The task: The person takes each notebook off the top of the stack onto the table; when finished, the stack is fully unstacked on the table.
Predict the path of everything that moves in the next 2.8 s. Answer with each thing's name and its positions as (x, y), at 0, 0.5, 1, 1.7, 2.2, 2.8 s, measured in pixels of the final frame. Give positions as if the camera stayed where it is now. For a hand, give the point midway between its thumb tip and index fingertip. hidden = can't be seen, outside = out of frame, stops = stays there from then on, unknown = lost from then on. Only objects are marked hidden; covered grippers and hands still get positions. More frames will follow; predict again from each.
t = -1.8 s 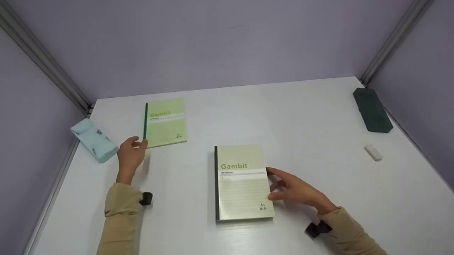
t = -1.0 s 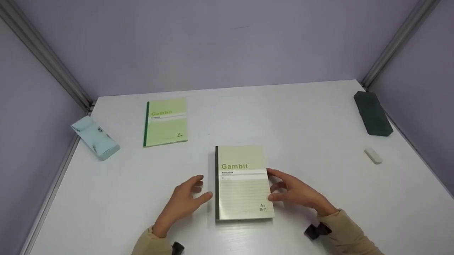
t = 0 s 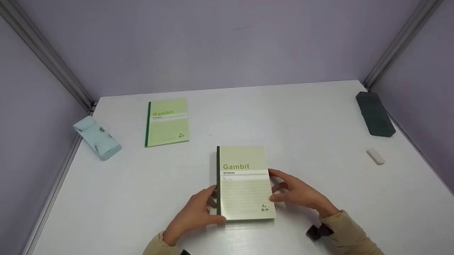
beige notebook with dark spine: (244, 182) (245, 182) (244, 179) (239, 175) (232, 139) (220, 99)
left hand: (227, 200) (225, 200) (218, 195) (214, 189) (210, 156) (205, 122)

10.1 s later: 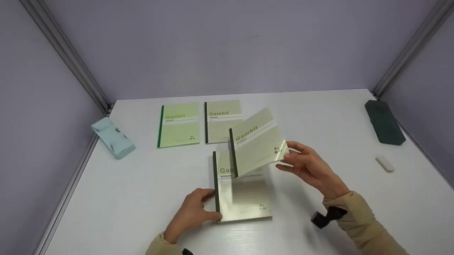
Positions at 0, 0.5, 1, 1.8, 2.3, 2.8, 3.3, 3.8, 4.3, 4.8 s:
beige notebook with dark spine: (258, 142) (273, 112) (271, 117) stops
beige notebook with dark spine: (241, 185) (241, 185) (241, 185) (241, 185) (241, 185) (241, 185) (242, 183) (244, 184) (247, 183) (248, 175)
right hand: (283, 149) (291, 118) (291, 122) (294, 130) (284, 152) (269, 199) (269, 201) (270, 202) (275, 199) (276, 184)

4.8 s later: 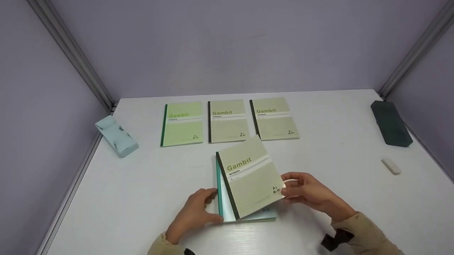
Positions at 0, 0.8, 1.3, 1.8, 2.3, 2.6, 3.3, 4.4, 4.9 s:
beige notebook with dark spine: (251, 176) (269, 137) (295, 108) (326, 107) (329, 116) (327, 118) stops
right hand: (279, 185) (294, 137) (321, 114) (348, 111) (353, 122) (350, 127) (349, 128) (268, 185) (268, 187)

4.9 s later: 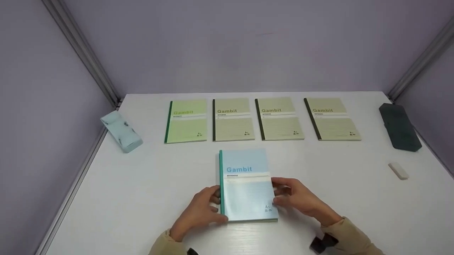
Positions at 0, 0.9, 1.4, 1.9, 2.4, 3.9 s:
light blue notebook: (247, 185) (245, 182) (245, 181) (243, 173) (222, 153) (181, 179)
left hand: (227, 200) (219, 198) (219, 199) (219, 187) (203, 169) (155, 200)

